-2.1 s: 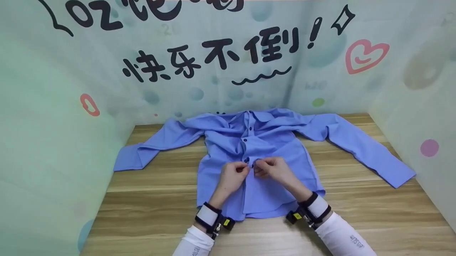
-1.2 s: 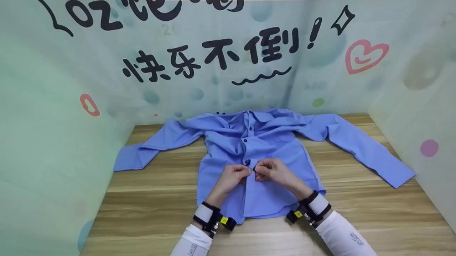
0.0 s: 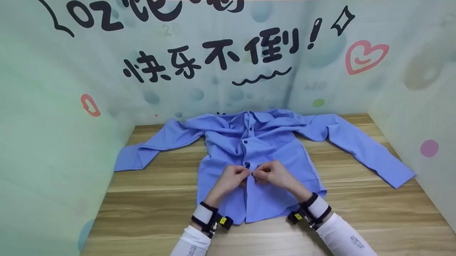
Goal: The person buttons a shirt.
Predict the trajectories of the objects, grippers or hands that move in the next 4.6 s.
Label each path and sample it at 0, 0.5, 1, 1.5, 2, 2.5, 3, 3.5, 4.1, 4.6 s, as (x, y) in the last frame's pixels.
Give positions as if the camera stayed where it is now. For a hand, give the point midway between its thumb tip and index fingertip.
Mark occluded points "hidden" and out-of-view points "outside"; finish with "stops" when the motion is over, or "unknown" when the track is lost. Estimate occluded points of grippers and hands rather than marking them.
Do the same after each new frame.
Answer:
blue button-up shirt: (254, 159) (254, 159) (254, 159) (255, 163) (256, 172) (257, 172) (257, 167) stops
left hand: (250, 169) (213, 167) (206, 175) (195, 180) (197, 182) (257, 175) (260, 193) (257, 180) (258, 192) (258, 198)
right hand: (252, 170) (292, 167) (311, 175) (327, 176) (314, 181) (248, 134) (243, 124) (245, 120) (243, 117) (239, 119)

